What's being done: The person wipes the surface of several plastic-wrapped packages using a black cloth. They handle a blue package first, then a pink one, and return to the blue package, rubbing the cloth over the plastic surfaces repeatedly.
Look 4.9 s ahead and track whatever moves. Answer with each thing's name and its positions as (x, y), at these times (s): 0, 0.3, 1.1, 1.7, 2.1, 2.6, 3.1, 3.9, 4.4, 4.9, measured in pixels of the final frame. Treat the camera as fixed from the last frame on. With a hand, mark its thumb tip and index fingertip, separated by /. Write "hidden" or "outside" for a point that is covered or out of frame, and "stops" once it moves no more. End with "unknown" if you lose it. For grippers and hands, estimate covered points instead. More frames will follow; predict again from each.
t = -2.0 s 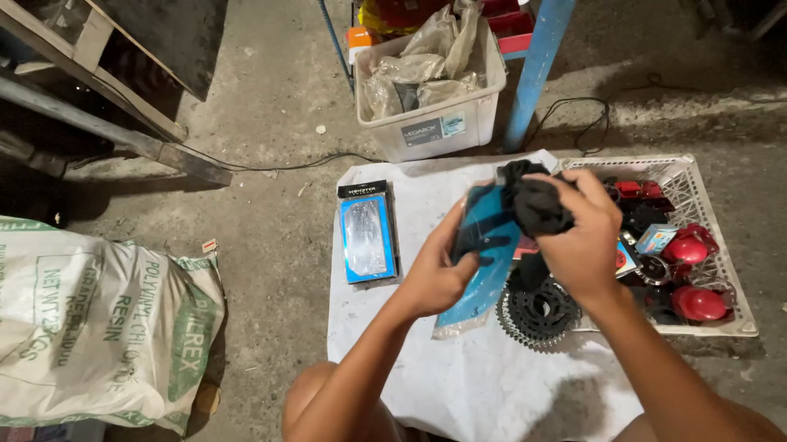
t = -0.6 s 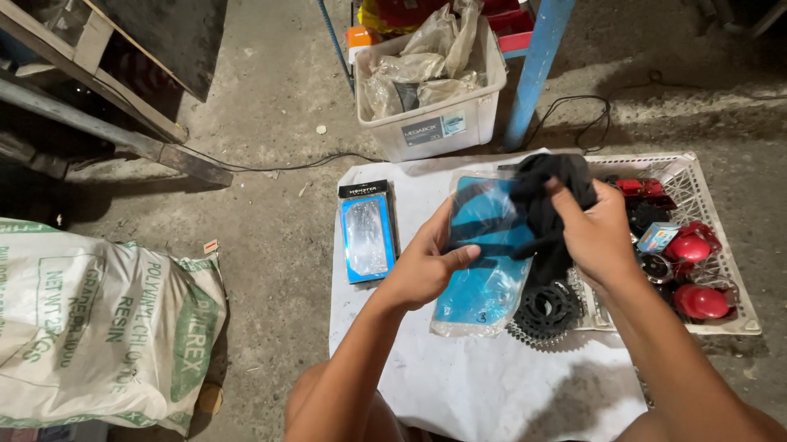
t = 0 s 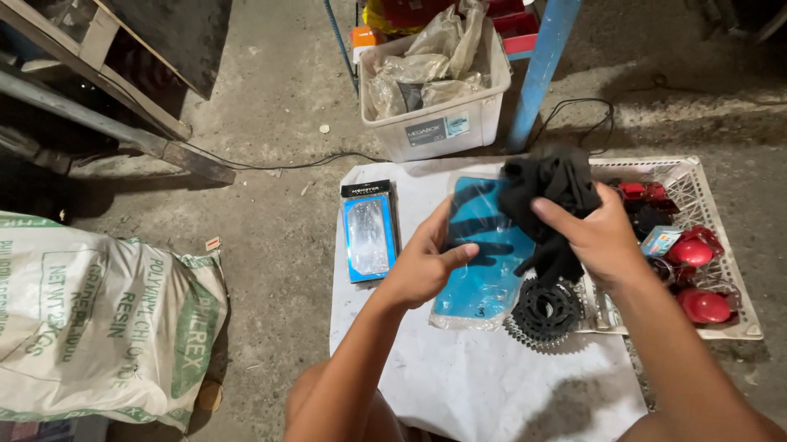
translucent blue plate in plastic wrap: (484, 250) (492, 252) (506, 267) (495, 274) (497, 269) (494, 266) (497, 280) (485, 266) (522, 294) (517, 291)
black cloth: (550, 206) (556, 199) (540, 244) (559, 219) (569, 219) (630, 185) (533, 224) (504, 245) (608, 196) (508, 229)
left hand: (474, 253)/(479, 194) (483, 251)/(486, 192) (468, 276)/(478, 271) (491, 271)/(488, 275) (492, 268)/(490, 271) (487, 262)/(495, 260) (483, 230)/(504, 218) (447, 219)/(456, 204) (505, 256)/(513, 251) (488, 240)/(509, 230)
right hand: (543, 208)/(548, 194) (545, 186)/(556, 193) (529, 245)/(524, 231) (544, 215)/(547, 193) (555, 210)/(563, 189) (641, 166)/(653, 147) (521, 212)/(537, 194) (503, 235)/(507, 209) (660, 177)/(628, 163) (506, 233)/(507, 191)

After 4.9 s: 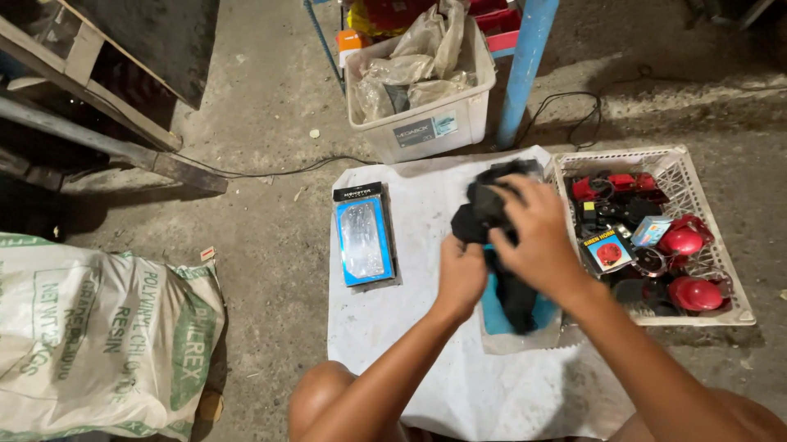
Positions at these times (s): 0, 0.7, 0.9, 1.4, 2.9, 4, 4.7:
translucent blue plate in plastic wrap: (507, 289) (468, 253) (470, 254) (466, 264) (484, 276) (449, 238) (477, 271)
black cloth: (494, 227) (485, 217) (488, 223) (486, 233) (487, 216) (431, 276) (478, 243)
left hand: (475, 238)/(496, 227) (442, 215)/(450, 191) (445, 215)/(457, 196) (446, 219)/(459, 197) (455, 222)/(472, 201) (394, 207)/(437, 213) (424, 216)/(461, 213)
right hand: (493, 231)/(490, 189) (486, 229)/(475, 200) (480, 239)/(477, 215) (476, 232)/(473, 209) (489, 215)/(478, 189) (428, 293)/(423, 260) (467, 234)/(475, 209)

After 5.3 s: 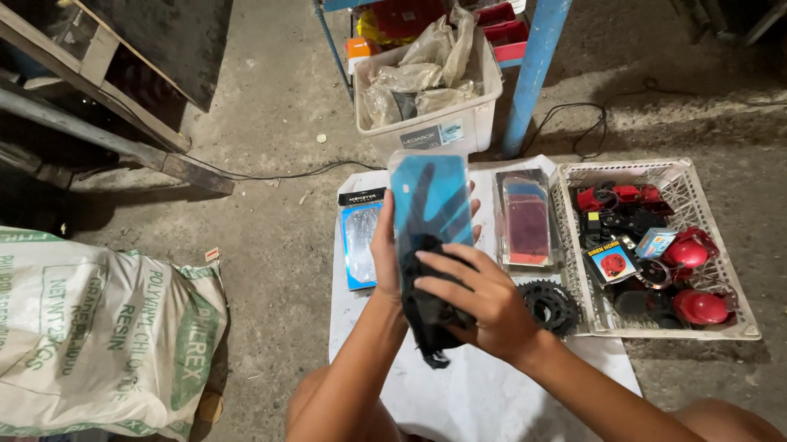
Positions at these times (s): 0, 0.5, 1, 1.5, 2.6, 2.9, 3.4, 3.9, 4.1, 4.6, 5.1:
translucent blue plate in plastic wrap: (433, 233) (481, 272) (424, 229) (470, 260) (476, 264) (455, 233) (483, 266) (483, 264) (476, 262) (476, 252) (486, 258)
black cloth: (435, 295) (488, 245) (428, 295) (491, 239) (505, 250) (463, 280) (505, 247) (489, 250) (486, 257) stops
left hand: (381, 187)/(446, 177) (445, 214)/(495, 214) (376, 187)/(431, 164) (429, 197)/(485, 197) (430, 206)/(482, 197) (409, 192)/(458, 183) (441, 205)/(495, 208) (435, 213)/(486, 213) (428, 209)/(476, 209) (430, 202)/(485, 201) (452, 199)/(503, 203)
right hand: (421, 312)/(414, 282) (478, 244)/(480, 209) (417, 332)/(413, 290) (474, 225)/(481, 187) (496, 236)/(486, 209) (448, 287)/(442, 262) (500, 236)/(486, 211) (482, 224)/(468, 211) (474, 243)/(463, 225) (477, 237)/(465, 217) (482, 248)/(471, 221)

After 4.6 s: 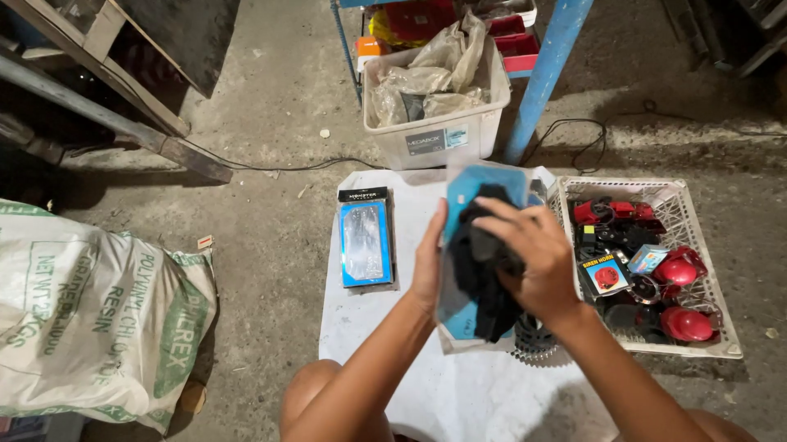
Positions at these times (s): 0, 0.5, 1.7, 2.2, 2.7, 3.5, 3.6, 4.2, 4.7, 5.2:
translucent blue plate in plastic wrap: (477, 255) (487, 262) (480, 284) (482, 281) (478, 258) (430, 220) (431, 221) (470, 250) (471, 260) (434, 227)
black cloth: (488, 258) (489, 260) (531, 230) (522, 232) (539, 217) (504, 273) (507, 277) (524, 252) (533, 245) (506, 272)
left hand: (436, 204)/(489, 207) (458, 202)/(506, 210) (497, 232)/(516, 218) (495, 229)/(516, 223) (479, 206)/(492, 198) (405, 172)/(420, 190) (405, 179)/(416, 194) (462, 206)/(469, 224) (478, 216)/(478, 238) (417, 181)/(433, 195)
right hand: (480, 240)/(470, 220) (484, 252)/(475, 224) (528, 222)/(535, 195) (521, 219)/(525, 194) (557, 193)/(557, 198) (485, 249)/(492, 258) (485, 255)/(489, 259) (501, 231)/(512, 233) (505, 224)/(524, 216) (467, 268)/(476, 248)

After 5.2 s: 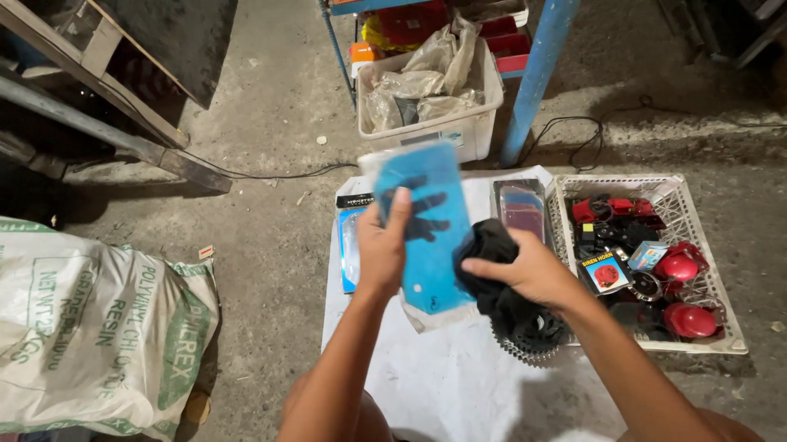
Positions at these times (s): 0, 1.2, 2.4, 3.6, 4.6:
translucent blue plate in plastic wrap: (425, 231) (468, 271) (376, 206) (388, 186) (396, 186)
black cloth: (502, 273) (498, 252) (502, 229) (473, 256) (462, 282)
left hand: (405, 186)/(423, 199) (435, 211)/(459, 247) (306, 196)/(344, 190) (404, 189)/(399, 180) (393, 181)/(400, 188)
right hand: (461, 270)/(471, 249) (476, 237)/(459, 220) (544, 189)/(507, 198) (485, 232)/(470, 231) (456, 263)/(454, 258)

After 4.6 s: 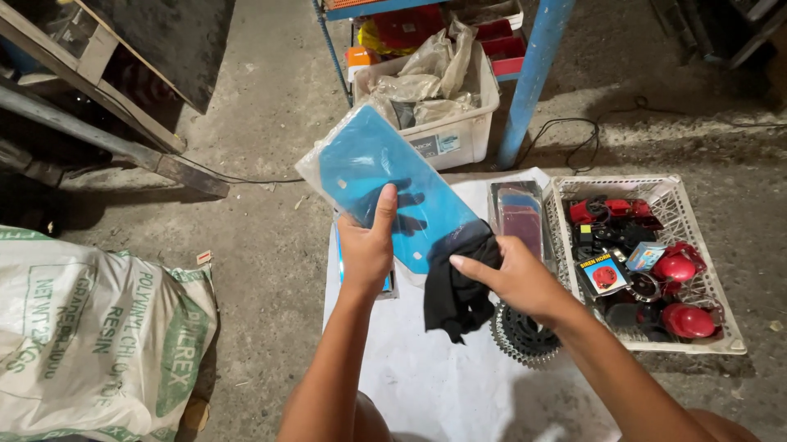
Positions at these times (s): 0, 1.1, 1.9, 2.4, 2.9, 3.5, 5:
translucent blue plate in plastic wrap: (393, 190) (396, 192) (403, 194) (399, 189) (393, 195) (424, 209) (452, 239)
black cloth: (461, 285) (465, 269) (468, 269) (485, 261) (483, 265) (531, 225) (503, 269)
left hand: (391, 184)/(398, 191) (411, 199)/(405, 186) (410, 202)/(406, 193) (404, 196)/(399, 185) (407, 200)/(399, 187) (443, 204)/(451, 221) (459, 226)/(452, 252)
right hand: (455, 266)/(453, 261) (461, 257)/(460, 251) (466, 247)/(466, 245) (490, 230)/(476, 232) (464, 255)/(469, 250) (523, 205)/(536, 201) (480, 268)/(487, 259)

